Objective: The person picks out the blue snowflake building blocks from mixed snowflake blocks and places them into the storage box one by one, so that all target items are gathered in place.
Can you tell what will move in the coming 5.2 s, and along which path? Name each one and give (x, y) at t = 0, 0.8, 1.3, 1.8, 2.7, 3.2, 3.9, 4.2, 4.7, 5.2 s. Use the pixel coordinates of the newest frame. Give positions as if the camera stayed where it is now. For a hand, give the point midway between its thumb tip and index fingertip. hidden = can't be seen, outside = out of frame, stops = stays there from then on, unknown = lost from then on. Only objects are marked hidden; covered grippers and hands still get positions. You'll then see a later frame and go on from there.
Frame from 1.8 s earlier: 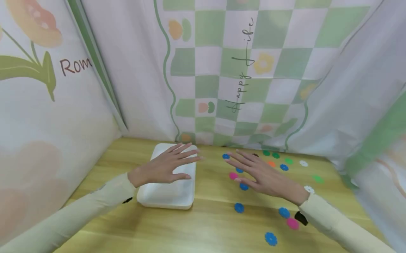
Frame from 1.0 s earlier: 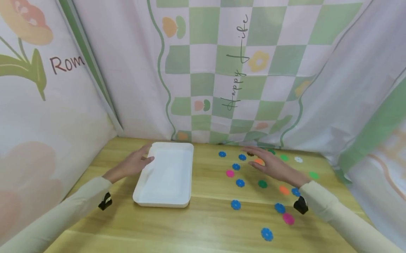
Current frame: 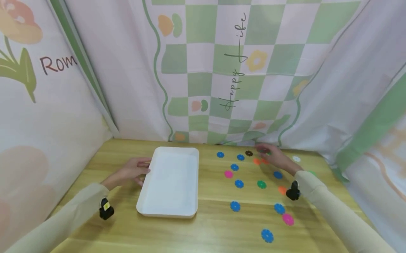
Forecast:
white plastic tray: (171, 181) (184, 191) (187, 192) stops
blue snowflake block: (240, 157) (240, 157) (240, 157) (239, 157) (243, 155) (248, 145) (212, 151) (198, 157) (184, 167) (178, 168)
left hand: (160, 166) (172, 173) (174, 174) stops
right hand: (265, 151) (254, 153) (249, 155) (246, 157) (250, 151) (257, 143) (223, 150) (210, 156) (196, 165) (190, 166)

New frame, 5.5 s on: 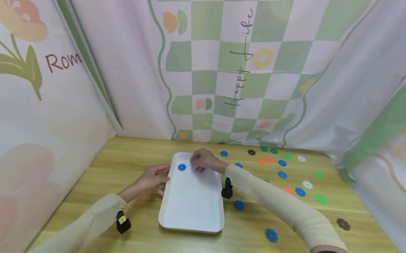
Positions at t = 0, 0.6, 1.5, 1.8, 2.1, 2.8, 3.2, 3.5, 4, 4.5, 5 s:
blue snowflake block: (224, 153) (224, 153) (224, 153) (224, 153) (224, 154) (225, 154) (225, 153) (227, 153) (224, 150) (204, 154) (195, 169)
right hand: (200, 163) (220, 146) (235, 152) (234, 152) (232, 154) (234, 155) (233, 153) (235, 154) (232, 149) (214, 152) (205, 167)

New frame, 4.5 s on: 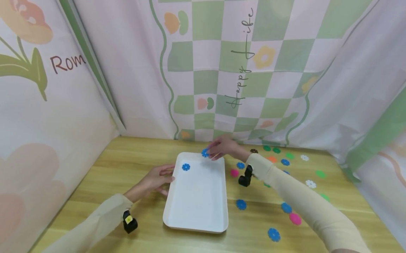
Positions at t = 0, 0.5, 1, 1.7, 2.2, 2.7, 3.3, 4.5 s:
blue snowflake block: (206, 153) (197, 168) stops
blue snowflake block: (240, 165) (240, 165) (240, 165) (240, 165) (240, 165) (240, 165) (241, 166) (223, 152)
right hand: (216, 151) (207, 166) (207, 165) (230, 153) (249, 159) (250, 164) (250, 166) (234, 151)

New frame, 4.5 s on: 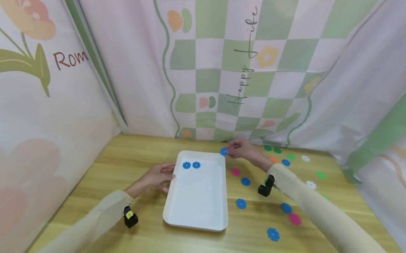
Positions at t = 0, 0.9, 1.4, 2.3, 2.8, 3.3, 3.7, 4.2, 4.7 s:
blue snowflake block: (224, 151) (189, 170) (184, 173) stops
right hand: (235, 151) (201, 167) (196, 172) (216, 159) (244, 151) (273, 148) (287, 150) (294, 160) (294, 161)

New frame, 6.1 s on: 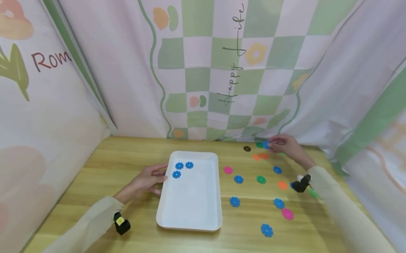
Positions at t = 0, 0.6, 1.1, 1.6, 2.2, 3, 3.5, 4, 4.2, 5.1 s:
blue snowflake block: (266, 145) (223, 152) (197, 164) (191, 173) stops
right hand: (277, 144) (233, 150) (207, 161) (200, 169) (198, 170) (215, 154) (237, 159) (247, 169) (248, 175) (248, 178)

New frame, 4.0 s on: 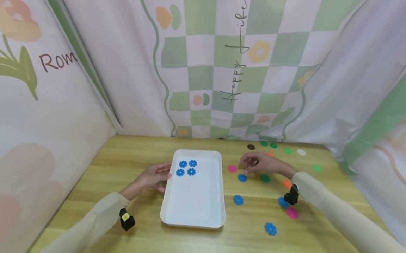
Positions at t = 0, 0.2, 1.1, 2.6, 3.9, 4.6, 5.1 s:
blue snowflake block: (242, 178) (242, 178) (242, 177) (229, 161) (186, 180) (178, 183) (177, 183)
right hand: (251, 168) (252, 173) (251, 176) (240, 158) (196, 177) (188, 180) (194, 172)

